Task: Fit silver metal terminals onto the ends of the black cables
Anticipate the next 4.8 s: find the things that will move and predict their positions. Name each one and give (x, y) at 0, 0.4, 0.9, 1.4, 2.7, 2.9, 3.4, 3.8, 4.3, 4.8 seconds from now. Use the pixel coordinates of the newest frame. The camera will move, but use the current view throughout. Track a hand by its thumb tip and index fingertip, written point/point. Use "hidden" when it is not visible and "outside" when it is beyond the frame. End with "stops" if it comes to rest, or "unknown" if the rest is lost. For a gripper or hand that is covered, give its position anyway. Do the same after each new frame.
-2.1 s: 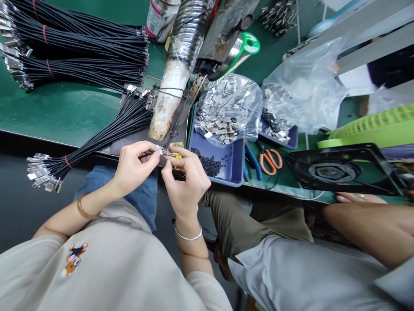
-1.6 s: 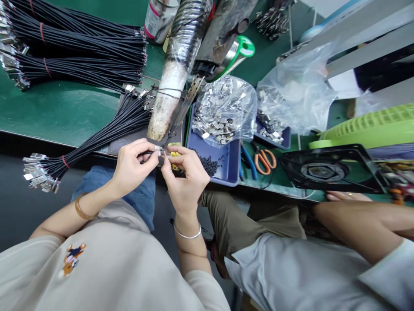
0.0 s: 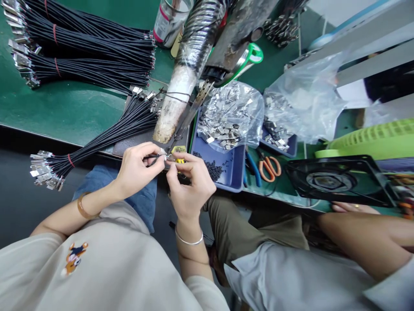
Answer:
silver metal terminal: (169, 157) (171, 154) (170, 157) (172, 171) (172, 176) (170, 172) (171, 161) (171, 161) (170, 164) (171, 168)
left hand: (161, 158)/(164, 160) (162, 156)/(166, 158) (161, 157)/(166, 160) (162, 169)/(160, 172) (159, 175)/(158, 182) (160, 171)/(149, 183) (160, 170)/(157, 170) (160, 170)/(157, 170) (159, 172)/(158, 173) (161, 167)/(164, 169)
right hand: (172, 164)/(171, 170) (172, 160)/(167, 165) (170, 162)/(167, 168) (174, 167)/(174, 169) (205, 161)/(210, 164) (215, 157)/(218, 163) (173, 166)/(175, 167) (172, 167)/(173, 168) (172, 169)/(172, 170) (206, 176)/(208, 169)

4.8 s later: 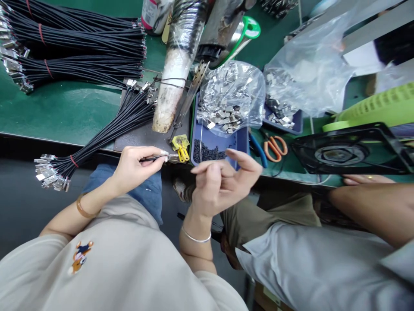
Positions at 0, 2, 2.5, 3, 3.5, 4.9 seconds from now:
black cable bundle with terminals on both ends: (96, 144) (99, 145) outside outside outside outside
thin metal pick: (201, 145) (202, 144) (202, 146) (202, 147) (197, 145) (211, 141)
left hand: (163, 158)/(166, 160) (85, 152)/(90, 150) unknown
right hand: (209, 161)/(211, 154) (225, 152)/(227, 160) (222, 150)/(225, 160) (236, 148)/(227, 155) (234, 150)/(221, 158) (227, 153)/(230, 158)

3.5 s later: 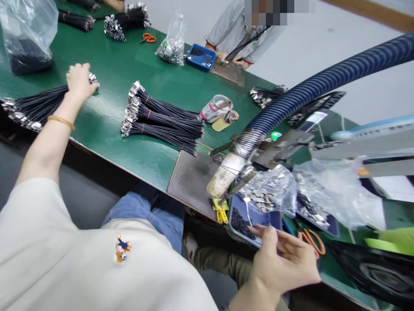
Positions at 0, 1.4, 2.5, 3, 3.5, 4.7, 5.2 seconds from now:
black cable bundle with terminals on both ends: (50, 100) (71, 98) (71, 98) (71, 98) (71, 98) (71, 98) hidden
black cable bundle with stripped ends: hidden (167, 66) (182, 195) (186, 207) (149, 192) (161, 159) (163, 162)
thin metal pick: (248, 213) (265, 216) hidden hidden hidden (270, 202) (277, 214)
left hand: (107, 87)/(94, 79) (153, 88)/(143, 114) (170, 202)/(159, 195) (128, 208)/(130, 204) (142, 197)/(140, 197) (176, 160)/(175, 135) (183, 165)/(177, 153)
right hand: (286, 232)/(268, 232) (280, 232)/(281, 237) (187, 202)/(173, 177) (217, 205)/(194, 204) (156, 191)/(147, 180) (228, 231)/(211, 220) (282, 240)/(266, 236)

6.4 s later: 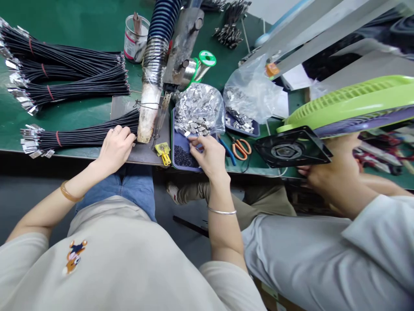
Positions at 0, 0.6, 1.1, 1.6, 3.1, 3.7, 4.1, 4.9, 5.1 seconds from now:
single black cable: (91, 147) (92, 152) (97, 154) (99, 155) (101, 159) stops
silver metal terminal: hidden (195, 151) (170, 155) (154, 158) (157, 157) (160, 156) (160, 155) (149, 158) (150, 157)
left hand: (132, 142)/(131, 145) (136, 149)/(136, 154) (142, 157)/(144, 159) (149, 161)/(149, 164) (155, 161)/(152, 160) (154, 161)/(153, 163) (154, 162)/(152, 164) (154, 168)/(148, 172) (154, 167)/(149, 172)
right hand: (193, 147)/(193, 149) (195, 150)/(199, 156) (173, 158)/(170, 161) (155, 161)/(154, 163) (161, 164)/(161, 164) (164, 163)/(163, 163) (165, 161)/(164, 163) (151, 164)/(151, 165) (153, 163)/(152, 164)

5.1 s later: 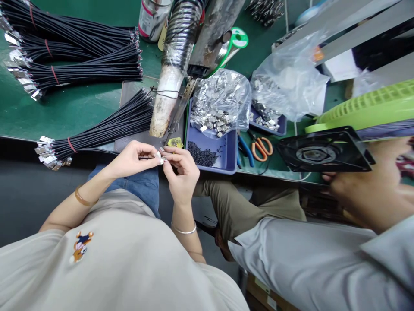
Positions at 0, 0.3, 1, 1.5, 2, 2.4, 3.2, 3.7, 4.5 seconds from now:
silver metal terminal: (161, 152) (176, 152) (166, 147) (169, 145) (167, 149) (167, 148) (167, 148) (167, 148) (164, 152)
left hand: (166, 164)/(159, 168) (166, 159)/(164, 162) (164, 150)/(162, 153) (164, 146)/(164, 150) (161, 152)/(161, 157) (161, 149)/(163, 153) (162, 147)/(165, 152) (161, 149)/(163, 155) (160, 154)/(158, 155)
right hand: (164, 159)/(163, 159) (185, 163)/(183, 161) (169, 156)/(166, 159) (168, 154)/(164, 157) (170, 155)/(169, 158) (169, 153)/(167, 158) (171, 151)/(168, 157) (170, 154)/(167, 160) (167, 154)/(167, 158)

